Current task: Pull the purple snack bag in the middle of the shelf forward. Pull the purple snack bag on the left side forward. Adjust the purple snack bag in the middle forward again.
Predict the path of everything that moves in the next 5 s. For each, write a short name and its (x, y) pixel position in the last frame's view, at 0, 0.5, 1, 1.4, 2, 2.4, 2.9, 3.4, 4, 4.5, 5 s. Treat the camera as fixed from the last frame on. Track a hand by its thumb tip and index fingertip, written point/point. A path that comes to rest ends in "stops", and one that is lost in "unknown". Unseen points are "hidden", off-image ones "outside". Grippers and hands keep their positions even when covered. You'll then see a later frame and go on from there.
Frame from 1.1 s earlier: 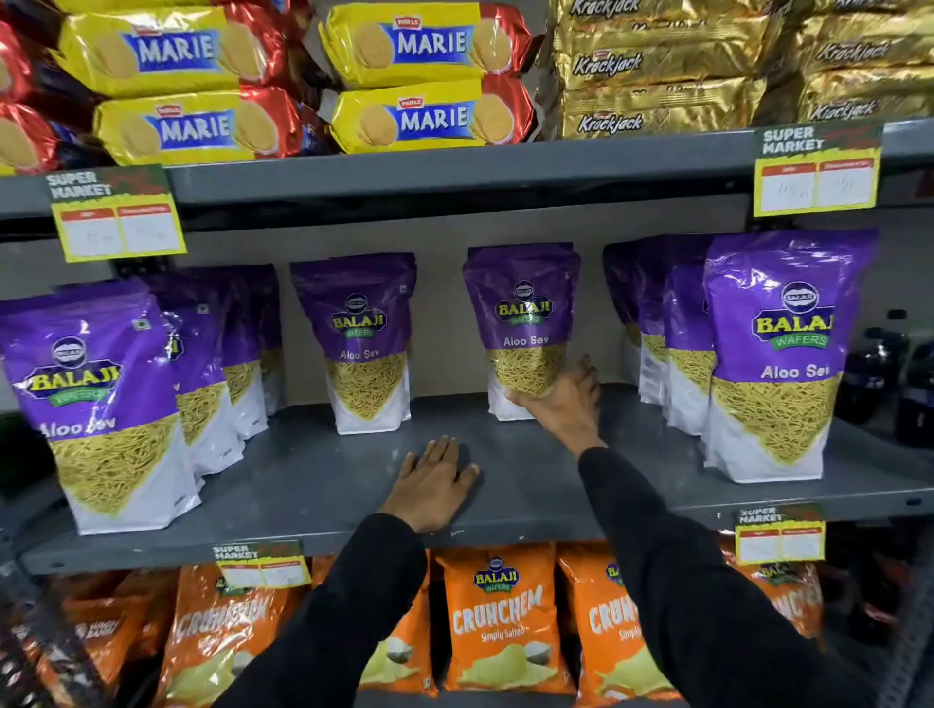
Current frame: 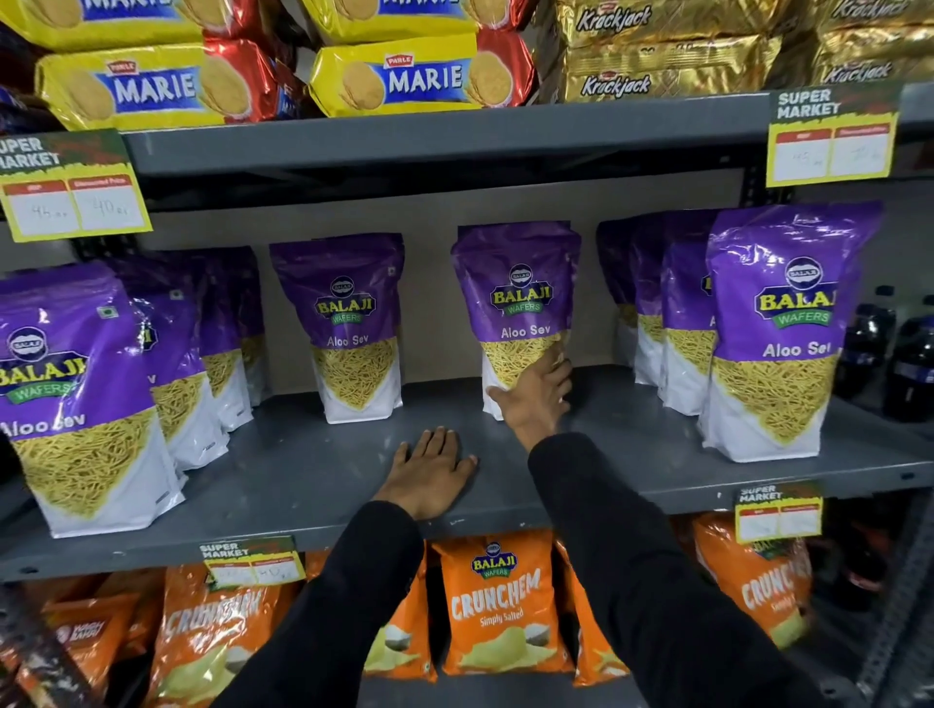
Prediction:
purple Balaji Aloo Sev bag: (520, 324) (539, 342) (547, 347) (543, 347) (551, 344) stops
purple Balaji Aloo Sev bag: (347, 327) (347, 327) (347, 327) (347, 327) (347, 327) (334, 327) (346, 325) (340, 329) (327, 369) (310, 384) (304, 388)
left hand: (472, 454)/(453, 426) (471, 457)/(452, 431) (472, 458)/(452, 433) (473, 458)/(453, 432) (342, 471)/(334, 446) (277, 470)/(274, 441) (280, 473)/(285, 444) (278, 471)/(283, 442) (282, 480)/(286, 454) (277, 480)/(283, 464) (272, 495)/(286, 465)
right hand: (488, 393)/(564, 349) (501, 429)/(594, 373) (505, 440)/(607, 385) (499, 437)/(603, 385) (414, 454)/(468, 400) (294, 406)/(387, 364) (304, 397)/(393, 361) (304, 405)/(389, 357) (284, 473)/(385, 399) (256, 497)/(374, 409) (272, 496)/(344, 405)

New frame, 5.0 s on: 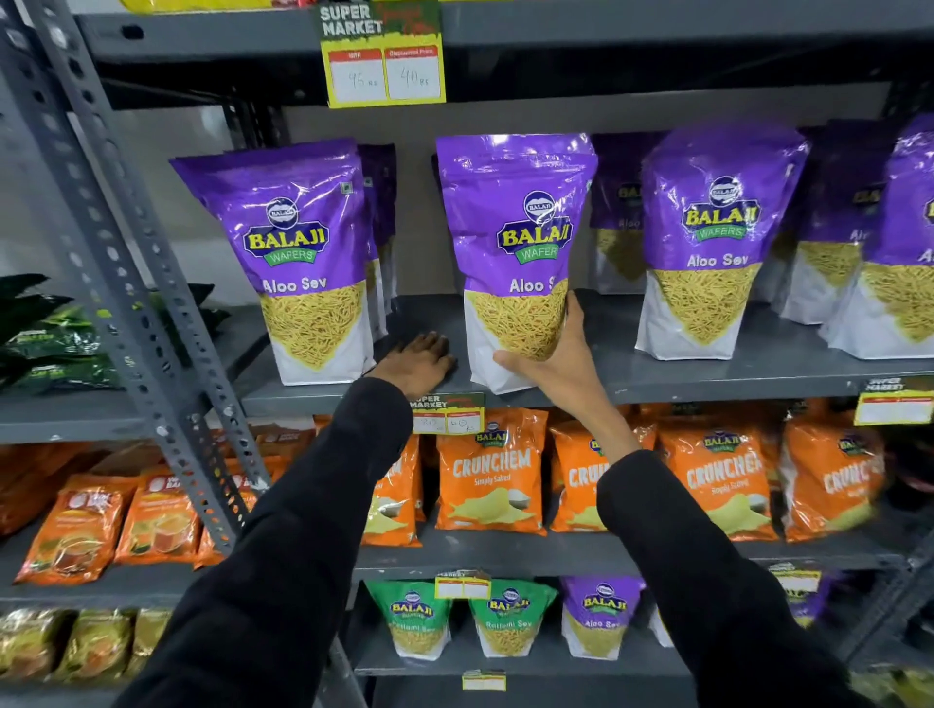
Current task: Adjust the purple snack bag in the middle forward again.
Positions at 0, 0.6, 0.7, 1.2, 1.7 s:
purple Balaji Aloo Sev bag: (518, 263) (499, 253) stops
right hand: (493, 350)/(551, 280) (457, 325)/(543, 295) stops

